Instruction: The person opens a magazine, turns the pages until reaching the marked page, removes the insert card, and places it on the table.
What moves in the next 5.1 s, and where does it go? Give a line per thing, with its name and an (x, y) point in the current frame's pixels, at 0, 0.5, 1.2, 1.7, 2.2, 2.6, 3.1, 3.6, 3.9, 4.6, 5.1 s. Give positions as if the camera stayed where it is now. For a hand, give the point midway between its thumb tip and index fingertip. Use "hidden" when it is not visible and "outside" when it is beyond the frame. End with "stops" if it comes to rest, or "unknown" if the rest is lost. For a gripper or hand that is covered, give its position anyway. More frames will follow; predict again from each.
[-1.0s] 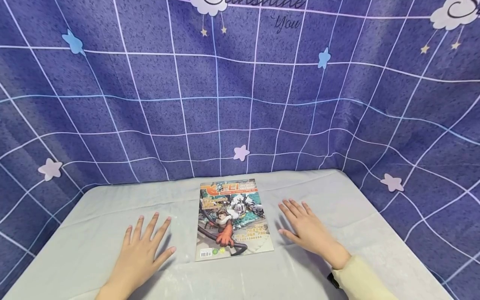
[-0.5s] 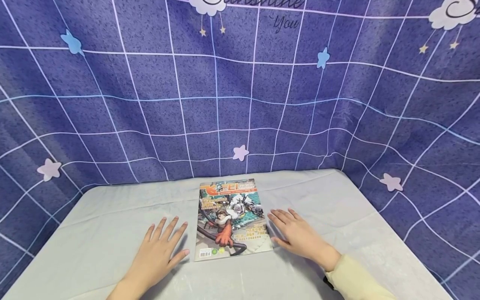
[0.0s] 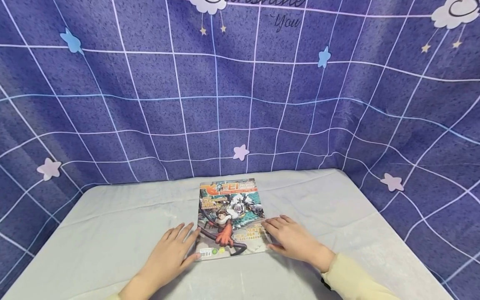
left hand: (195, 241) (201, 246) (204, 249) (205, 249) (204, 250) (205, 251) (204, 251) (205, 247) (204, 244) (198, 236) (199, 241)
right hand: (259, 235) (256, 241) (255, 244) (256, 245) (258, 243) (258, 236) (259, 233) (264, 224) (264, 225) (260, 232) (258, 234)

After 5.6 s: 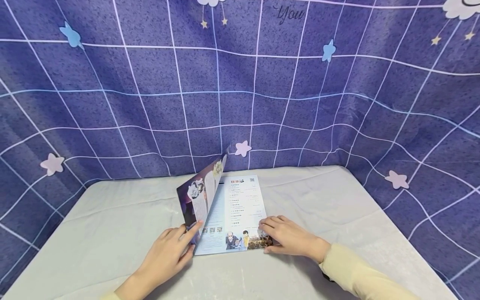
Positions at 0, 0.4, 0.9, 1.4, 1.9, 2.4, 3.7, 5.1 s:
illustrated magazine: (224, 212) (214, 211) (207, 211) (205, 211) (206, 212) (203, 212) stops
left hand: (192, 235) (186, 236) (180, 237) (176, 237) (180, 239) (180, 237) (181, 246) (195, 246)
right hand: (256, 238) (257, 238) (257, 239) (256, 238) (258, 242) (263, 243) (260, 239) (253, 220)

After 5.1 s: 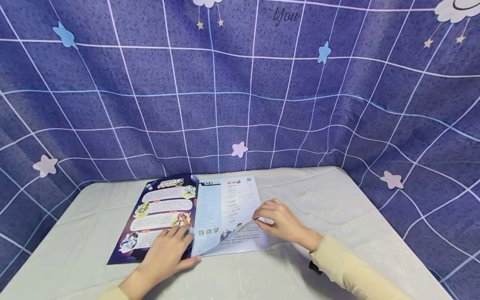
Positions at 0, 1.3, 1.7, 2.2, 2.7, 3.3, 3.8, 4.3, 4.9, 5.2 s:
left hand: (191, 247) (193, 248) (194, 245) (195, 243) (196, 246) (196, 246) (195, 247) (196, 245) (201, 246) (202, 242)
right hand: (249, 221) (250, 220) (252, 212) (255, 226) (258, 223) (256, 220) (257, 225) (255, 223) (249, 214) (248, 211)

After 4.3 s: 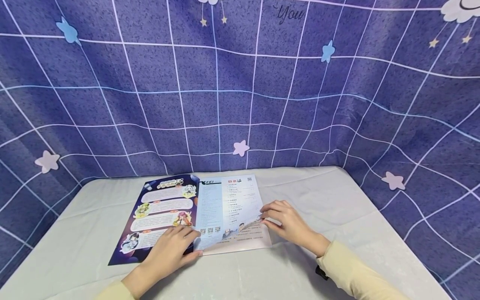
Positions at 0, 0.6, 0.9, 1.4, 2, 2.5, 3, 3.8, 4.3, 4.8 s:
left hand: (197, 243) (202, 243) (203, 240) (203, 236) (199, 236) (192, 234) (182, 238) (171, 245) (166, 252) (164, 255)
right hand: (256, 222) (250, 212) (250, 210) (253, 204) (257, 213) (256, 223) (253, 227) (254, 237) stops

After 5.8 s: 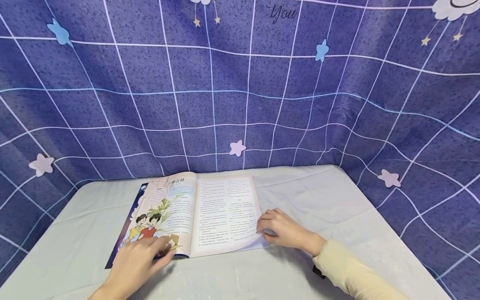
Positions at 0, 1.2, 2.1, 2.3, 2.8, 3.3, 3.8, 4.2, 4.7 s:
left hand: (167, 249) (203, 246) (202, 238) (201, 235) (197, 229) (195, 230) (198, 234) (195, 234) (193, 236)
right hand: (256, 234) (250, 220) (251, 210) (253, 212) (253, 219) (251, 224) (250, 228) (249, 231) (248, 240)

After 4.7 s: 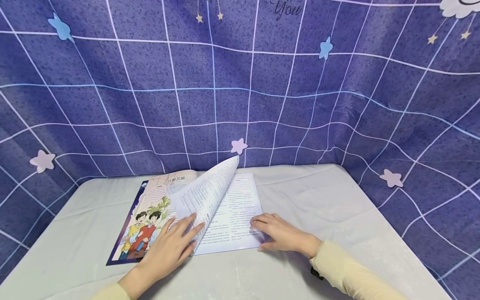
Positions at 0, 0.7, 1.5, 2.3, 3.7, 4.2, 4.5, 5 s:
left hand: (194, 234) (192, 241) (186, 242) (183, 246) (186, 252) (190, 250) (193, 248) (197, 247)
right hand: (249, 239) (254, 241) (254, 242) (258, 238) (260, 242) (260, 237) (258, 233) (256, 229)

